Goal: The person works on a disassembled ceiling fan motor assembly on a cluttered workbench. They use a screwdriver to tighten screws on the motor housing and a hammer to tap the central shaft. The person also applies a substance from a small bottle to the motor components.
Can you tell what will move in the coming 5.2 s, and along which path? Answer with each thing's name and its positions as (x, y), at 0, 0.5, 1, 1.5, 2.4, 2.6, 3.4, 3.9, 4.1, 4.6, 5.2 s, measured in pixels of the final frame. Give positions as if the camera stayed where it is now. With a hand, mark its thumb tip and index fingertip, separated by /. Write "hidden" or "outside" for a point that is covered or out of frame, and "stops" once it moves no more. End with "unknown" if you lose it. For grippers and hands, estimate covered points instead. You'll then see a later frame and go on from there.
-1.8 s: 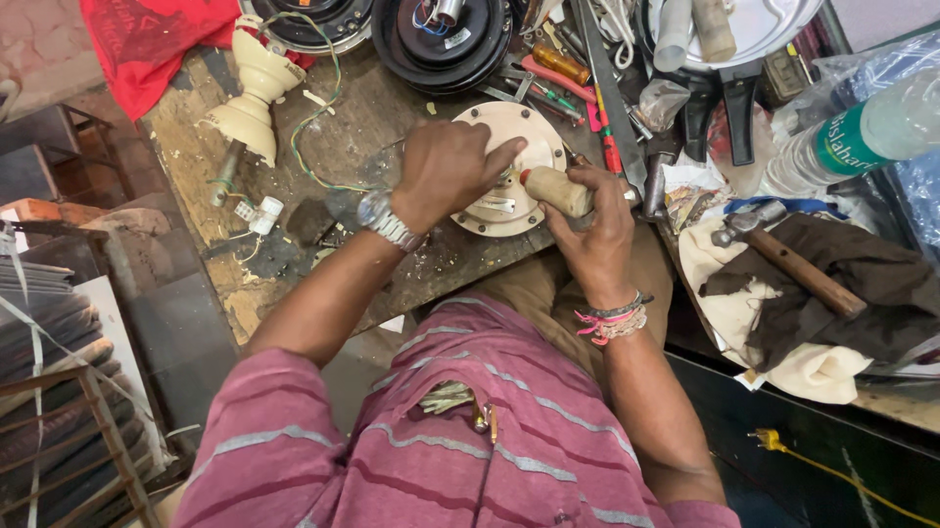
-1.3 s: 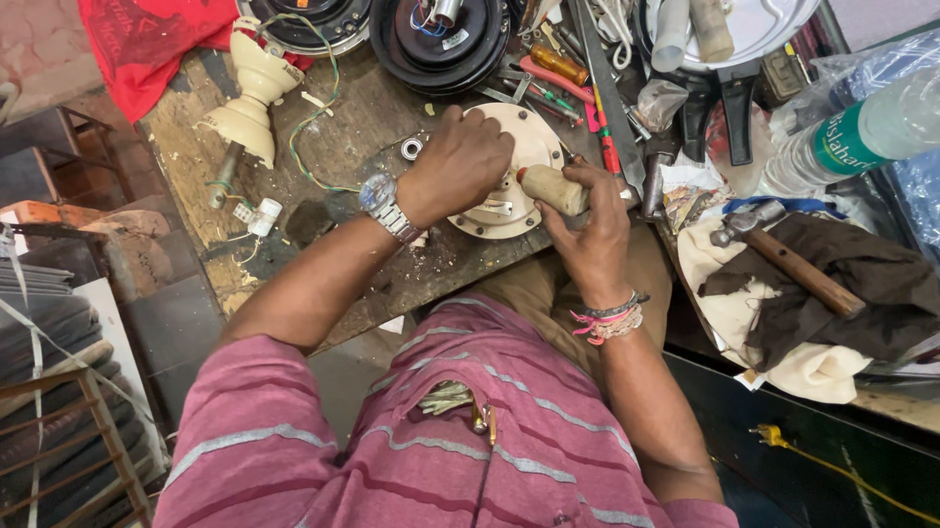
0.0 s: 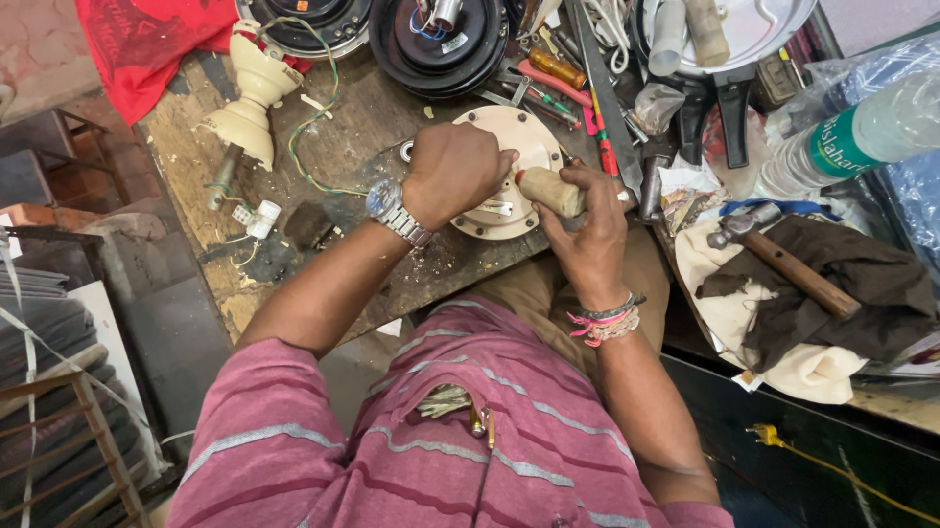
small oil bottle with red nozzle: (551, 189) (549, 188) (550, 184) (548, 185) (548, 187) (548, 188) (549, 190) (547, 192) (546, 191) (609, 179) (687, 121)
left hand: (515, 158)/(480, 165) (515, 162)/(481, 168) (504, 158)/(483, 162) (502, 159)/(490, 160) (517, 156)/(482, 151) (514, 156)/(484, 151) (514, 156)/(485, 153) (502, 153)/(483, 160) (522, 140)/(478, 158) (463, 129)/(444, 116) (482, 236)/(450, 152)

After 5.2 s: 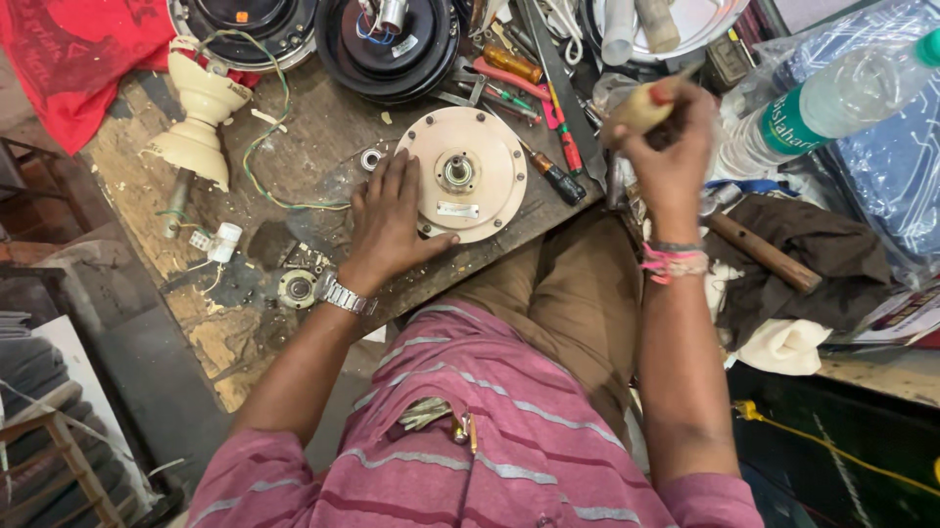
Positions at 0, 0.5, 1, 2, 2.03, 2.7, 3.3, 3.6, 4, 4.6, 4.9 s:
small oil bottle with red nozzle: (643, 107) (556, 124) (550, 133) stops
left hand: (452, 240)/(411, 158) (420, 228)/(389, 169) (395, 198)/(382, 194) (474, 172)/(440, 170) (475, 173)/(439, 174) (428, 126)/(374, 154) (469, 161)/(437, 148) (465, 167)/(455, 157) (471, 165)/(447, 167) (465, 172)/(451, 165) (462, 155)/(489, 136)
right hand: (619, 127)/(666, 89) (561, 148)/(587, 114) (529, 222)/(541, 206) (535, 219)/(541, 205) (535, 218)/(541, 205) (534, 217)/(539, 208) stops

